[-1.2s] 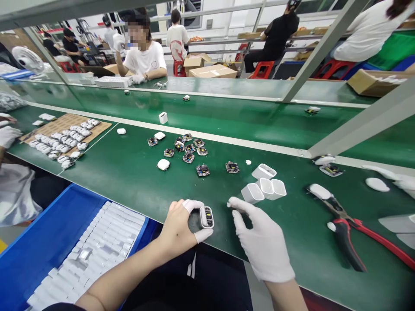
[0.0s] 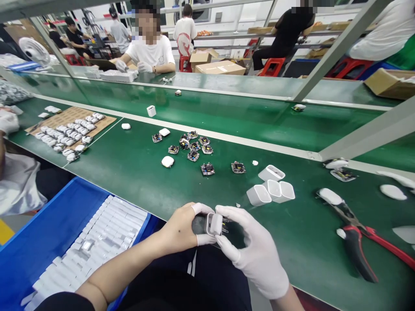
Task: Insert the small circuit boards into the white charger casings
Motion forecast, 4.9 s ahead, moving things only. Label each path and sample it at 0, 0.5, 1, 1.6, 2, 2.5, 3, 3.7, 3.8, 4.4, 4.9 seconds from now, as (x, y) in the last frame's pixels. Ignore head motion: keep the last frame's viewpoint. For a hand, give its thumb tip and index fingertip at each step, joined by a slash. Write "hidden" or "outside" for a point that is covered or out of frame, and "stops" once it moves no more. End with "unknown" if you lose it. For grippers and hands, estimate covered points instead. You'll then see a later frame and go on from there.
white charger casing: (212, 225) (210, 223) (211, 224) (214, 238) (217, 246) (226, 254) (220, 234) (218, 241) (218, 241) (217, 234) (222, 244)
small circuit board with white pad: (218, 225) (214, 223) (213, 223) (217, 235) (219, 234) (223, 233) (226, 232) (224, 233) (223, 233) (222, 233) (239, 165)
left hand: (216, 240)/(214, 218) (211, 237)/(213, 215) (212, 237)/(212, 215) (219, 244)/(215, 226) (210, 254)/(221, 231) (201, 274)/(224, 269) (226, 256)/(224, 214) (224, 250)/(227, 220) (224, 250)/(228, 221) (224, 251)/(228, 221) (225, 254)/(238, 226)
right hand: (220, 231)/(219, 210) (216, 229)/(210, 207) (210, 234)/(212, 204) (210, 234)/(212, 211) (216, 243)/(225, 220) (220, 247)/(221, 239) (216, 234)/(221, 243) (212, 225)/(207, 224) (210, 225)/(208, 224) (210, 240)/(205, 223) (217, 229)/(210, 223)

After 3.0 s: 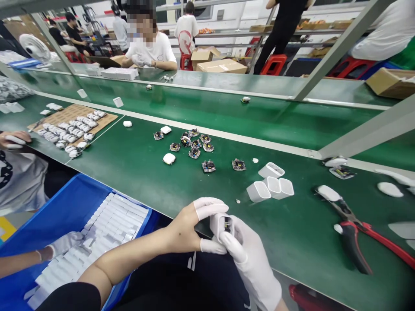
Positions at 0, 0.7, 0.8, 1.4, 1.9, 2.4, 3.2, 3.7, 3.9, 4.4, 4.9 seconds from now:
white charger casing: (222, 227) (219, 237) (220, 237) (221, 232) (233, 242) (290, 113) (185, 97) stops
small circuit board with white pad: (227, 225) (225, 226) (225, 226) (223, 227) (240, 161) (249, 125) hidden hidden hidden hidden hidden
left hand: (227, 248)/(226, 209) (225, 243)/(229, 213) (225, 243)/(229, 214) (225, 244)/(229, 215) (226, 246)/(239, 219) (250, 135)/(252, 126) (228, 150)/(232, 141) (214, 175)/(224, 167) (217, 176)/(225, 169) (175, 164)/(174, 150) (249, 231)/(265, 207)
right hand: (217, 228)/(222, 236) (214, 219)/(209, 218) (212, 218)/(209, 218) (212, 233)/(207, 217) (219, 222)/(212, 217) (234, 223)/(239, 206) (251, 217)/(247, 208) (284, 175)/(289, 165) (272, 168)/(275, 161) (258, 207)/(251, 197) (248, 213)/(233, 211)

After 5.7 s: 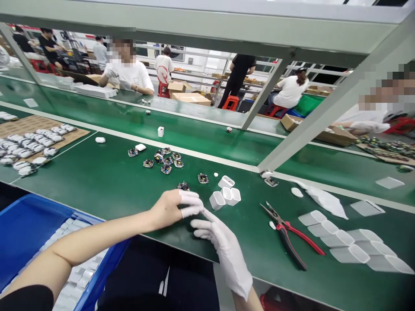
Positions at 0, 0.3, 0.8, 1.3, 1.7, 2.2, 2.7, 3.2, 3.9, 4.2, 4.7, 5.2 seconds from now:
small circuit board with white pad: hidden (152, 165) (163, 159) hidden hidden hidden hidden hidden hidden hidden hidden hidden
small circuit board with white pad: (203, 179) (203, 179) (203, 179) (204, 175) (189, 165) (178, 162) stops
small circuit board with white pad: (184, 187) (184, 187) (184, 187) (184, 187) (184, 187) (184, 187) (188, 178) (181, 173) (168, 160) (167, 168) stops
small circuit board with white pad: (140, 148) (140, 148) (140, 148) (140, 148) (140, 148) (140, 148) (140, 148) (140, 148) (140, 148) (148, 152) (167, 162) (195, 189)
left hand: (199, 208)/(202, 205) (157, 166)/(155, 158) (166, 166)/(172, 163) (211, 180)/(213, 173) (188, 158)/(192, 162) (181, 174)/(184, 162) (186, 172)/(192, 179) (182, 167)/(185, 172) (173, 164)/(176, 158) (157, 148)/(157, 138) (169, 170)/(167, 158) (216, 213)/(216, 187)
right hand: (211, 218)/(200, 211) (221, 216)/(218, 206) (213, 214)/(211, 205) (213, 216)/(210, 205) (212, 215)/(210, 205) (212, 215)/(210, 205) (212, 215)/(210, 205) (212, 216)/(210, 205) (212, 215)/(210, 206) (212, 215)/(210, 205) (211, 216)/(210, 204) (233, 223)/(233, 216)

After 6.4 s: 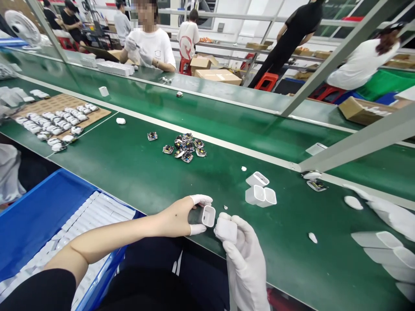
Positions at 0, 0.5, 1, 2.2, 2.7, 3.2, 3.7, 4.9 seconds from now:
small circuit board with white pad: (226, 230) (211, 217) (209, 217) (210, 218) (210, 220) hidden hidden (212, 217)
white charger casing: (208, 216) (207, 217) (206, 217) (206, 218) (208, 220) (207, 228) (206, 224) (208, 216)
left hand: (204, 228)/(213, 202) (205, 229)/(213, 207) (205, 230)/(213, 209) (205, 232)/(212, 202) (204, 231)/(213, 201) (205, 235)/(212, 213) (204, 234)/(210, 211) (208, 229)/(209, 209)
right hand: (225, 235)/(234, 218) (209, 224)/(213, 205) (209, 224)/(208, 203) (208, 223)/(210, 205) (206, 231)/(213, 200) (206, 219)/(206, 202) (210, 213)/(203, 201) (205, 226)/(207, 198)

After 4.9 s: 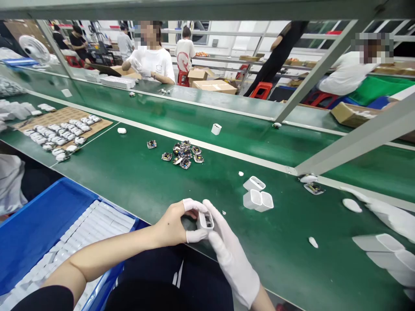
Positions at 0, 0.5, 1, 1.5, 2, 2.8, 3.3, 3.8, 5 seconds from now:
white charger casing: (206, 220) (218, 229) (218, 228) (219, 229) (219, 258) (209, 235) (219, 259) (225, 272) hidden
left hand: (205, 234)/(206, 213) (216, 247)/(208, 230) (218, 236)/(207, 231) (205, 232)/(204, 219) (203, 267)/(218, 243) (209, 249)/(209, 230) (210, 275)/(215, 262) (207, 273)/(208, 257) (162, 149)/(165, 148)
right hand: (202, 230)/(204, 202) (218, 227)/(215, 235) (219, 221)/(219, 238) (227, 220)/(215, 236) (223, 228)/(207, 252) (206, 234)/(208, 233) (215, 265)/(227, 237) (219, 281)/(231, 256) (196, 161)/(203, 161)

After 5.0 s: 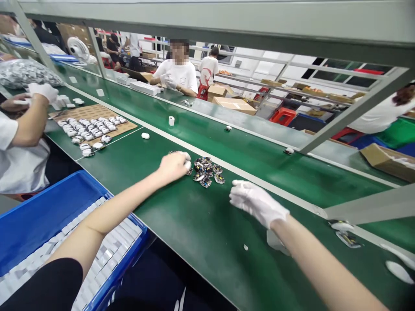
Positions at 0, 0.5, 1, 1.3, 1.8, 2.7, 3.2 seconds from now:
white charger casing: (283, 222) (283, 222) (283, 222) (283, 222) (283, 219) (246, 214) (257, 232)
left hand: (187, 164)/(188, 162) (151, 137)/(150, 133) (156, 138)/(150, 129) (190, 146)/(191, 134) (252, 226)/(262, 217) (238, 222)/(245, 201) (259, 245)/(264, 225)
right hand: (225, 187)/(231, 187) (247, 158)/(254, 159) (263, 168)/(270, 166) (284, 240)/(291, 220) (277, 215)/(281, 222) (248, 220)/(242, 203) (257, 231)/(265, 235)

